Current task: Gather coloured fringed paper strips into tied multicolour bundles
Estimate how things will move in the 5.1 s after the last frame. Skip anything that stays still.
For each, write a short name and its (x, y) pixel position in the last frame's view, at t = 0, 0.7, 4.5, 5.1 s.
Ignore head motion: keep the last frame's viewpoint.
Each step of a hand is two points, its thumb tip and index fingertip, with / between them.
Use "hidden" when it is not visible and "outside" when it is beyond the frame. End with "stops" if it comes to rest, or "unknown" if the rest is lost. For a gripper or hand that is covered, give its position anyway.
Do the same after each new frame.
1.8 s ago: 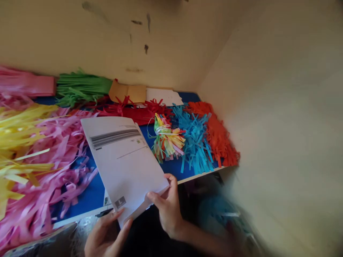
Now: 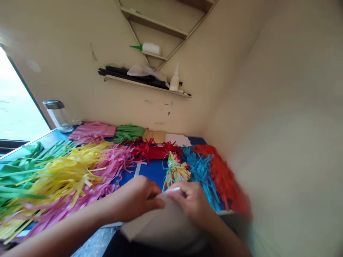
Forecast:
white envelope with tassel picture: (161, 227) (169, 208) hidden hidden
brown paper envelope: (154, 136) (154, 136) (188, 223) (185, 218)
left hand: (159, 207)/(159, 207) (156, 186)/(160, 185) unknown
right hand: (170, 194)/(167, 193) (191, 188)/(187, 189) (192, 213)/(185, 209) (194, 216)/(189, 217)

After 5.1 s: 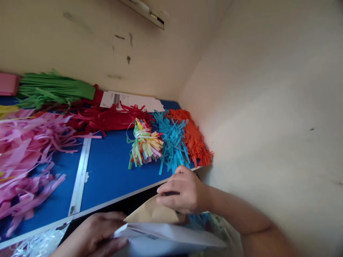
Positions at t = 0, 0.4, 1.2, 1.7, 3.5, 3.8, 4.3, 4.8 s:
white envelope with tassel picture: hidden (167, 230) (156, 185) (158, 185) (109, 160) (94, 163) (95, 170) (101, 166)
multicolour tied paper bundle: (145, 143) (145, 143) (145, 143) (145, 143) (145, 143) (145, 143) (144, 137) (160, 143)
brown paper envelope: (153, 213) (158, 198) (136, 170) (139, 170) (49, 120) (59, 119) stops
right hand: (165, 201)/(159, 202) (176, 182)/(177, 183) (135, 212)/(138, 210) (140, 209)/(140, 205) (114, 188)/(113, 188) (99, 219)/(103, 215) (126, 144)/(132, 133) (158, 133)/(156, 121)

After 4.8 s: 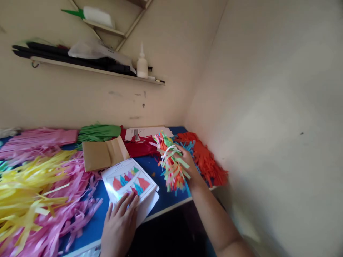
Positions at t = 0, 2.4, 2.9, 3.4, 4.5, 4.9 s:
white envelope with tassel picture: (130, 187) (158, 220) (158, 188) (140, 207) (148, 208) (149, 205)
multicolour tied paper bundle: (173, 163) hidden hidden (144, 186) (145, 190) (146, 187)
left hand: (134, 208)/(139, 196) (139, 209)/(140, 206) (130, 214)/(127, 201) (138, 225)/(133, 220) (129, 198)/(127, 194) (132, 191)/(135, 184)
right hand: (170, 154)/(168, 145) (176, 192)/(174, 189) (181, 195)/(173, 175) (157, 213)/(158, 195) (163, 188)/(163, 180) (164, 186)/(161, 178)

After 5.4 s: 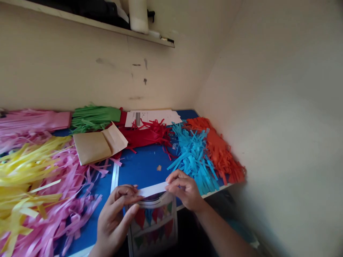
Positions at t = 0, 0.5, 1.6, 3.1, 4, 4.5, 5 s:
white envelope with tassel picture: (152, 220) (151, 223) (150, 237) (168, 231) (172, 237) (168, 235) (169, 229)
left hand: (137, 202)/(141, 201) (142, 199)/(141, 192) (133, 208)/(128, 194) (168, 199)/(166, 184) (171, 206)/(169, 191) (167, 208)/(170, 196) (166, 216)/(175, 199)
right hand: (168, 192)/(165, 192) (161, 191)/(159, 184) (140, 205)/(146, 202) (176, 200)/(167, 192) (178, 203)/(173, 200) (172, 211)/(169, 202) (169, 219)/(172, 201)

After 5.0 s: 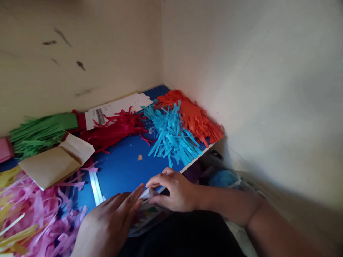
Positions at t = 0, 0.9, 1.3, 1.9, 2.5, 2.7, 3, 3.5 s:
left hand: (139, 205)/(147, 185) (137, 209)/(147, 188) (137, 203)/(150, 184) (139, 210)/(148, 187) (142, 208)/(143, 193) (139, 208)/(142, 197) (140, 212)/(143, 201) (127, 221)/(140, 208)
right hand: (147, 204)/(145, 188) (147, 204)/(150, 199) (147, 203)/(151, 197) (147, 203)/(145, 198) (147, 203)/(143, 200) (147, 208)/(142, 192) (149, 208)/(143, 193) (149, 205)/(145, 202)

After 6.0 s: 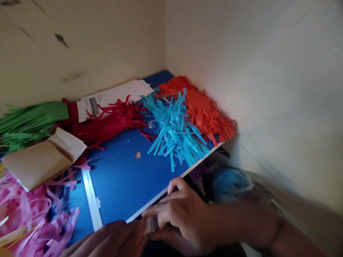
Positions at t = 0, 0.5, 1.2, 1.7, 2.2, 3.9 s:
white envelope with tassel picture: (150, 227) (149, 229) (140, 232) (129, 243) (121, 244) (135, 240)
right hand: (149, 239)/(159, 228) (151, 241)/(162, 230) (150, 224)/(149, 220) (144, 202)/(150, 196) (141, 198)/(145, 195) (138, 245)/(132, 224)

